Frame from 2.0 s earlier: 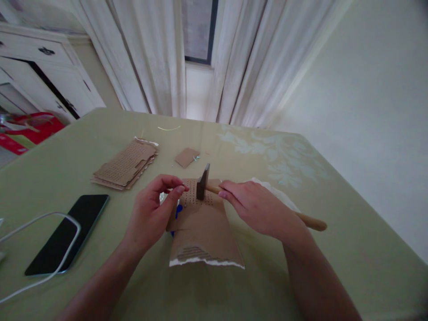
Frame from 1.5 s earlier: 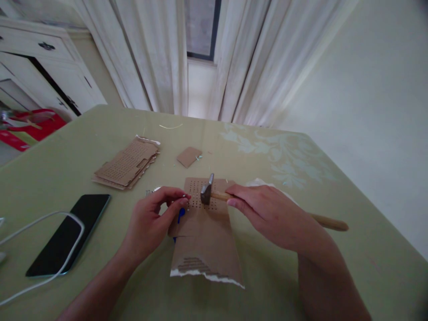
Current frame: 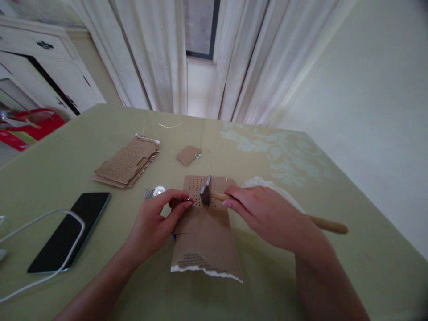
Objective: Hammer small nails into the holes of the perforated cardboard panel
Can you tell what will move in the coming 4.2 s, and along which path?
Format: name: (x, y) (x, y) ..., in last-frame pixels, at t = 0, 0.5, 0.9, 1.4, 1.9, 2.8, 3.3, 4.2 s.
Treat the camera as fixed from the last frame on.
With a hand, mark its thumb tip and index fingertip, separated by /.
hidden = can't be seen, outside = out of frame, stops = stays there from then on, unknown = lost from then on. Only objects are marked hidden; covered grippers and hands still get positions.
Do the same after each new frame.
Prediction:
wooden-handled hammer: (219, 196) (219, 195) (219, 195) (219, 194) (219, 186) (213, 200) (218, 194) (218, 198)
small steel nail: (192, 201) (192, 201) (193, 201) (193, 201) (192, 201) (190, 206) stops
left hand: (188, 201)/(190, 201) (189, 202)/(191, 201) (189, 201)/(192, 201) (189, 201)/(191, 201) (188, 202)/(192, 203) (189, 205)/(192, 207) (195, 211)/(196, 200) (195, 216)/(196, 195)
right hand: (226, 201)/(231, 208) (226, 200)/(232, 207) (226, 199)/(232, 207) (226, 200)/(232, 208) (222, 193)/(220, 200) (220, 201)/(221, 210) (223, 200)/(222, 210) (227, 201)/(228, 209)

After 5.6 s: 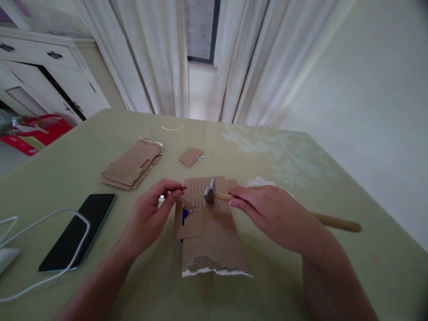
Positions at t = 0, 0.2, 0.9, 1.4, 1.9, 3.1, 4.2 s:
small steel nail: (184, 190) (197, 203) (199, 204) (200, 206) (201, 207) hidden (198, 212)
left hand: (178, 189)/(181, 188) (193, 203)/(193, 204) (196, 205)/(200, 207) (196, 206)/(201, 207) (197, 207)/(201, 210) (205, 218)/(204, 203) (156, 187)/(154, 190)
right hand: (231, 200)/(233, 206) (231, 201)/(233, 207) (231, 198)/(232, 205) (233, 196)/(224, 198) (231, 198)/(224, 202) (227, 203)/(227, 210) (236, 203)/(233, 209)

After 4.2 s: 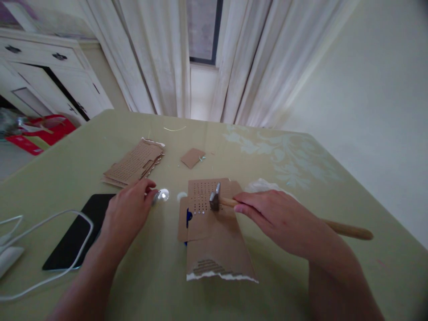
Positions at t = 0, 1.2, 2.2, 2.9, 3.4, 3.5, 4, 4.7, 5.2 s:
wooden-handled hammer: (228, 202) (228, 201) (228, 204) (227, 204) (232, 201) (232, 201) (232, 200) (242, 217) (241, 184)
small steel nail: hidden hidden (174, 201) (176, 185) (206, 204) (205, 204) (206, 207) stops
left hand: (158, 187)/(157, 190) (153, 196)/(153, 202) (173, 204)/(172, 211) (179, 187)/(175, 187) (206, 206)/(207, 208) (205, 207)/(206, 209) (204, 209)/(205, 210) (200, 210)/(208, 215) (205, 210)/(208, 212)
right hand: (238, 205)/(235, 211) (237, 204)/(237, 212) (236, 208)/(236, 213) (236, 207)/(242, 215) (239, 205)/(245, 214) (240, 204)/(246, 213) (239, 205)/(246, 214) (246, 193)/(247, 212) (242, 192)/(235, 199)

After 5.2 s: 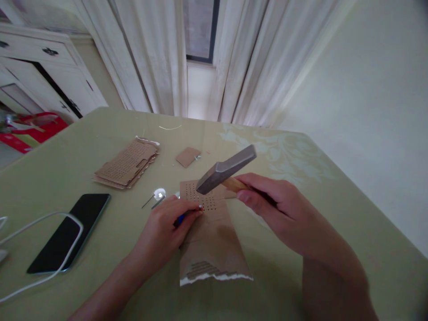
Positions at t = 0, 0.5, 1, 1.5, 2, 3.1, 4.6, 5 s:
wooden-handled hammer: (233, 184) (227, 196) (224, 197) (222, 204) (216, 206) (223, 203) (239, 195) (232, 201)
small steel nail: hidden hidden hidden hidden hidden hidden (201, 195) (205, 208)
left hand: (198, 210)/(201, 212) (199, 211)/(202, 214) (200, 212)/(203, 215) (202, 218)/(203, 216) (205, 222)/(202, 212) (206, 220)/(205, 207) (199, 193)/(196, 193) (202, 205)/(202, 206)
right hand: (234, 191)/(227, 198) (229, 201)/(227, 210) (226, 202)/(223, 208) (225, 209)/(221, 214) (223, 212)/(218, 212) (228, 209)/(225, 208) (243, 200)/(236, 203) (236, 204)/(232, 206)

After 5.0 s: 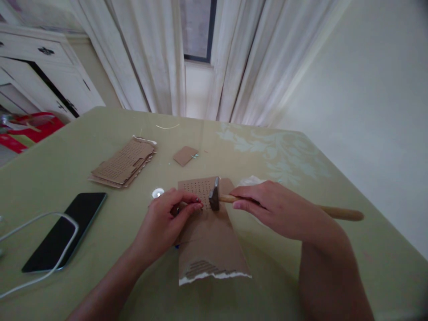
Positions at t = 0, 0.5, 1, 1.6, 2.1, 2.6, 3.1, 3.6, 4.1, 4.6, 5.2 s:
wooden-handled hammer: (227, 198) (228, 198) (227, 198) (234, 180) (223, 198) (228, 193) (220, 203) (224, 202) (228, 198) stops
left hand: (198, 203)/(199, 204) (198, 205)/(202, 207) (199, 205)/(203, 206) (200, 207)/(204, 209) (201, 208)/(202, 214) (201, 209)/(204, 215) (203, 213)/(206, 208) (211, 229)/(207, 204) (162, 189)/(162, 190) (156, 197)/(156, 202) (198, 204)/(199, 205)
right hand: (232, 200)/(228, 203) (232, 202)/(226, 202) (232, 202)/(226, 202) (234, 187)/(230, 195) (228, 205)/(221, 205) (229, 202)/(223, 204) (227, 207)/(225, 209) (227, 207)/(221, 205) (233, 200)/(228, 200) (232, 203)/(229, 203) (231, 205)/(230, 206)

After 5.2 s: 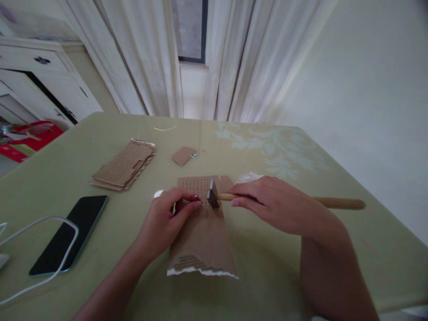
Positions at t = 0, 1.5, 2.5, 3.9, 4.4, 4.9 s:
wooden-handled hammer: (226, 196) (228, 183) (227, 188) (224, 199) stops
small steel nail: (198, 199) (204, 205) (206, 207) hidden (203, 210) (203, 210)
small steel nail: hidden hidden hidden hidden (155, 198) (165, 181)
left hand: (198, 202)/(198, 203) (200, 205)/(206, 209) (202, 209)/(206, 211) (210, 218)/(204, 201) (154, 196)/(153, 200) (163, 185)/(164, 185)
right hand: (229, 201)/(229, 202) (230, 188)/(228, 195) (228, 193)/(219, 194) (227, 203)/(223, 202) (230, 199)/(226, 201) (229, 199)/(226, 199)

